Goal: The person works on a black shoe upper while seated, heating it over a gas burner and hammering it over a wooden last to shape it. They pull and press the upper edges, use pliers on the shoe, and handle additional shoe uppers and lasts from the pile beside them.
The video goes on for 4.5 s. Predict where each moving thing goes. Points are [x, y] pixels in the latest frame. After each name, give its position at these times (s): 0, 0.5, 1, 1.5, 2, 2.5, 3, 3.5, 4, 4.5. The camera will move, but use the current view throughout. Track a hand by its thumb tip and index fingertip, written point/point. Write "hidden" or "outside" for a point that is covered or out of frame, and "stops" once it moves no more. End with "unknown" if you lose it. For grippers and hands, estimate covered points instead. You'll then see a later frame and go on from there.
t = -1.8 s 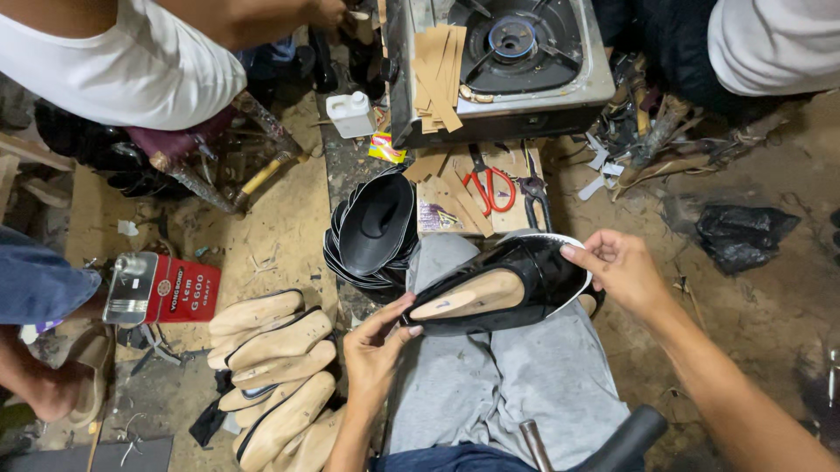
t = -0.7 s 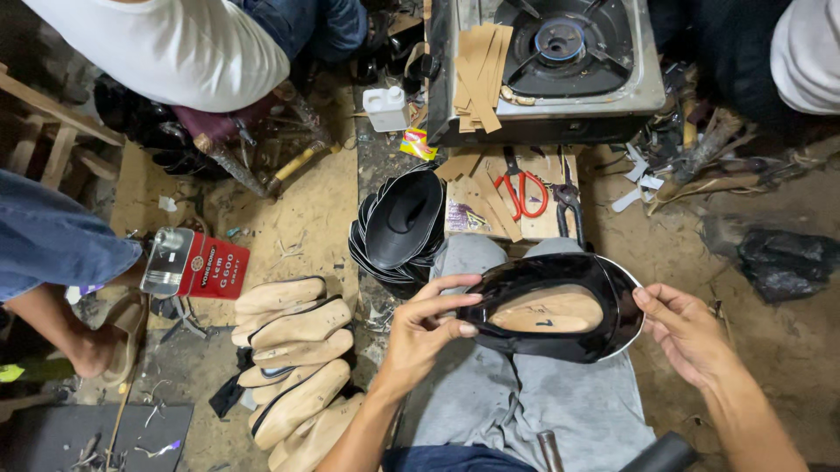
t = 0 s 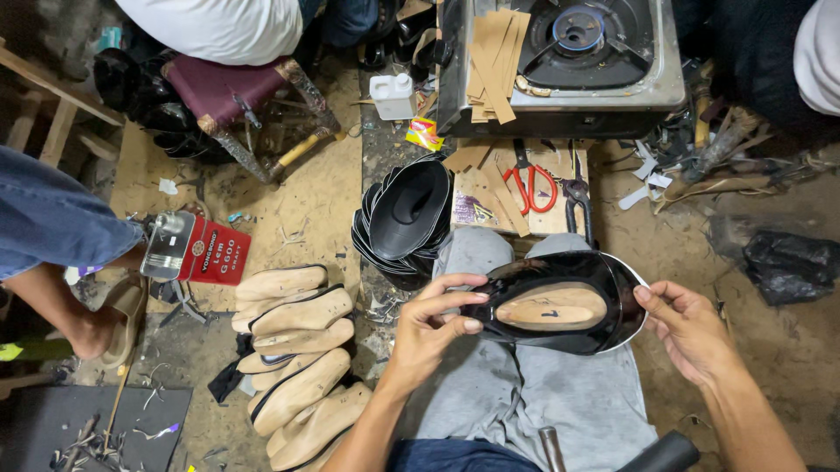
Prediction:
black shoe upper on wooden last: [556, 304] [558, 305] [557, 306] [550, 309] [529, 305] [528, 305] [522, 306] [503, 290] [517, 227] [537, 224]
black-handled lasting pliers: [577, 205] [577, 205] [577, 205] [577, 205] [577, 205] [577, 205] [577, 205] [577, 205] [566, 206] [703, 199]
left hand: [476, 325]/[484, 299] [480, 331]/[483, 301] [478, 332]/[484, 303] [466, 332]/[471, 301] [438, 324]/[441, 298] [430, 321]/[436, 303] [454, 331]/[450, 285] [571, 324]/[601, 276] [528, 208]/[523, 162] [549, 209]/[547, 164]
right hand: [644, 294]/[643, 298] [642, 293]/[645, 298] [643, 296]/[646, 300] [641, 297]/[644, 298] [622, 295]/[628, 301] [617, 296]/[621, 302] [622, 295]/[618, 302] [625, 293]/[600, 300] [566, 204]/[580, 199] [701, 193]/[667, 183]

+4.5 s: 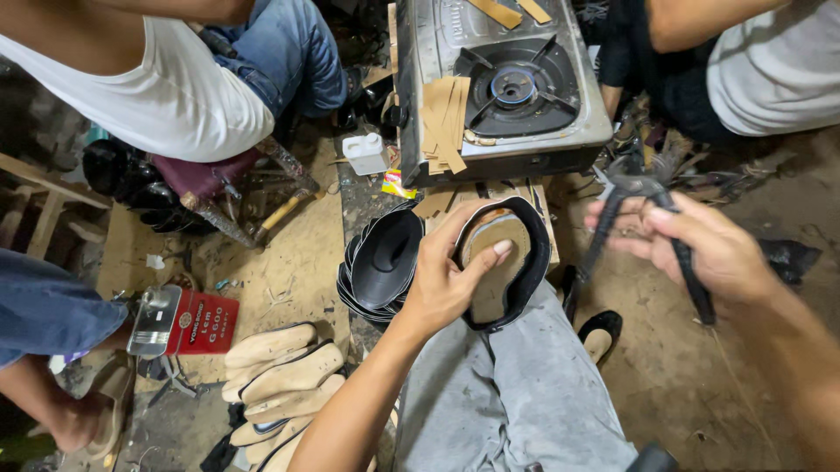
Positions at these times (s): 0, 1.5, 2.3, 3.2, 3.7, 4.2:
black shoe upper on wooden last: [499, 262] [517, 281] [513, 275] [516, 281] [508, 284] [507, 348]
black-handled lasting pliers: [643, 223] [549, 290] [528, 282] [538, 295] [526, 298] [567, 309]
left hand: [507, 248]/[499, 208] [519, 283]/[525, 235] [509, 273]/[519, 230] [513, 280]/[526, 238] [510, 258]/[528, 235] [503, 276]/[494, 236]
right hand: [643, 217]/[613, 211] [541, 319]/[560, 308] [522, 308]/[535, 301] [529, 327]/[548, 320] [529, 331]/[543, 320] [561, 332]/[557, 325]

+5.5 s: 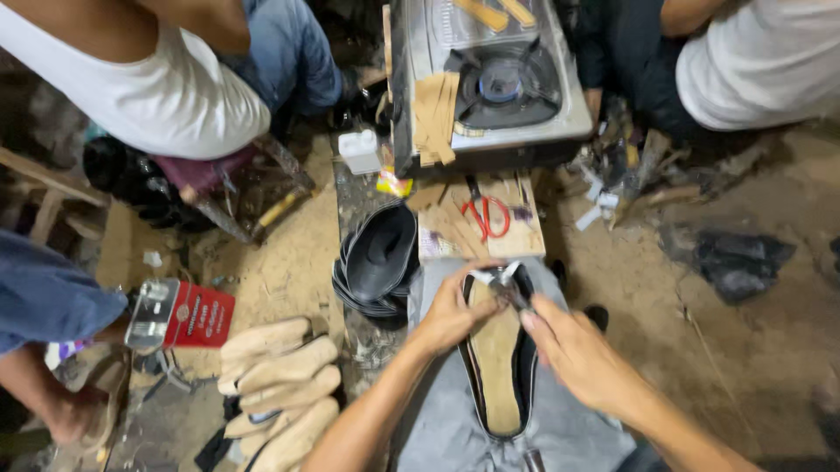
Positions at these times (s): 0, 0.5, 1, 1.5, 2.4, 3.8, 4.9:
black shoe upper on wooden last: [499, 347] [490, 342] [485, 268] [480, 276] [526, 442] [498, 280] [492, 284]
black-handled lasting pliers: [517, 298] [514, 371] [510, 471] [510, 471] hidden [556, 357] [531, 292]
left hand: [500, 301]/[499, 263] [457, 285]/[470, 236] [463, 254]/[468, 235] [453, 260]/[464, 248] [475, 407]/[466, 423] [506, 280]/[501, 236] [493, 286]/[506, 249]
right hand: [526, 325]/[537, 334] [577, 380]/[563, 356] [551, 385]/[562, 310] [562, 353]/[549, 320] [578, 412]/[590, 409] [540, 344]/[533, 345] [526, 318]/[541, 317]

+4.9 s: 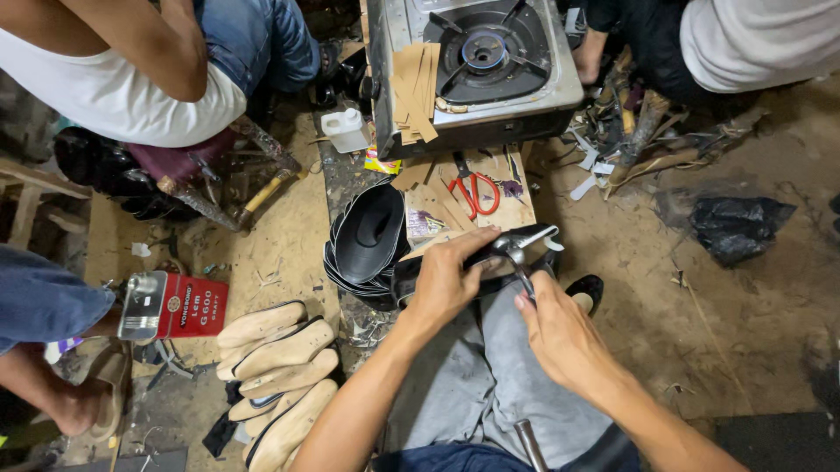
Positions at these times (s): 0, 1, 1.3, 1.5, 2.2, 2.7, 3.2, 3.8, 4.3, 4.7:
black-handled lasting pliers: [521, 273] [544, 252] [519, 251] [541, 253] [535, 325] [496, 338] [479, 317] [461, 302] [480, 305] [492, 325]
left hand: [484, 266]/[496, 229] [504, 261]/[514, 222] [505, 259]/[516, 224] [504, 260]/[513, 222] [435, 263]/[409, 249] [440, 293]/[436, 263] [436, 293]/[437, 261] [441, 281]/[443, 250] [449, 269]/[444, 244] [452, 292]/[450, 245]
right hand: [518, 296]/[533, 295] [537, 263]/[534, 273] [523, 264]/[526, 264] [531, 255]/[525, 263] [516, 301]/[513, 308] [493, 333]/[482, 319] [480, 322]/[492, 318] [468, 324]/[482, 316] [485, 315]/[497, 310] [489, 315]/[486, 307]

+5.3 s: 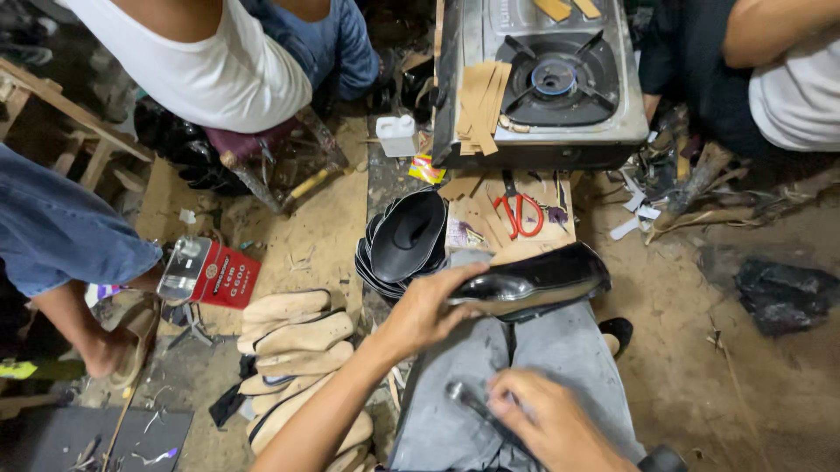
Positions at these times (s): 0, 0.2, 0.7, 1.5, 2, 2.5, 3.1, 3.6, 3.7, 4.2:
black shoe upper on wooden last: [528, 282] [545, 302] [529, 316] [517, 318] [521, 313] [530, 342] [606, 57] [615, 35] [621, 40] [610, 55]
black-handled lasting pliers: [486, 413] [492, 444] [492, 444] [492, 444] [492, 444] [492, 444] hidden hidden hidden hidden
left hand: [474, 314]/[483, 265] [470, 336]/[490, 299] [456, 319]/[479, 310] [500, 358]/[504, 308] [504, 351]/[503, 308] [515, 280]/[520, 245] [524, 398]/[531, 383] [496, 357]/[509, 353] stops
right hand: [509, 378]/[513, 372] [617, 310]/[627, 283] [572, 367]/[578, 338] [504, 437]/[541, 396] [535, 396]/[568, 348] [590, 376]/[518, 360] [620, 100]/[614, 57] [600, 69]/[581, 49] [610, 63]/[594, 47] [628, 29]/[588, 46]

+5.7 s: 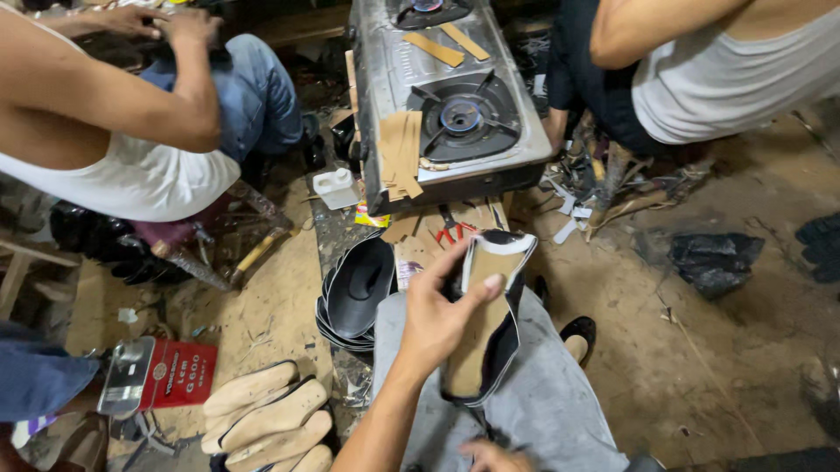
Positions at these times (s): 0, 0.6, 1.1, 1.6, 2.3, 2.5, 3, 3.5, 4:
black-handled lasting pliers: hidden [571, 353] [594, 288] [586, 353] [557, 343] [541, 346] [559, 312] [552, 305] [570, 308]
left hand: [493, 283]/[477, 240] [529, 290]/[527, 252] [524, 307]/[522, 270] [511, 311]/[513, 274] [520, 321]/[514, 273] [517, 320]/[513, 264] [525, 316]/[529, 265] [525, 307]/[530, 259] [510, 306]/[526, 254]
right hand: [486, 404]/[458, 412] [554, 362]/[553, 356] [547, 296]/[567, 287] [576, 361]/[570, 358] [549, 333]/[535, 348] [537, 339]/[518, 345] [551, 335]/[566, 347] [562, 334]/[567, 317] [570, 331]/[567, 318]

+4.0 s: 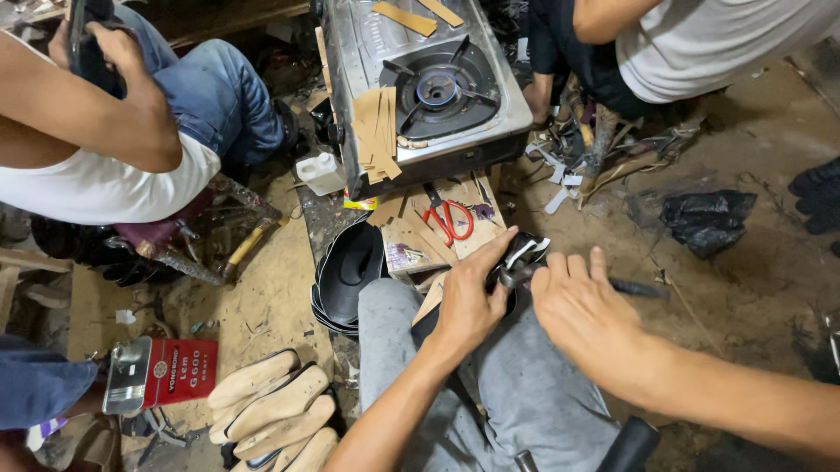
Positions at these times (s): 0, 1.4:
black shoe upper on wooden last: [478, 288] [484, 305]
black-handled lasting pliers: [558, 279] [525, 274]
left hand: [499, 281]/[512, 228] [493, 267]/[496, 245]
right hand: [561, 302]/[557, 289] [541, 302]/[553, 288]

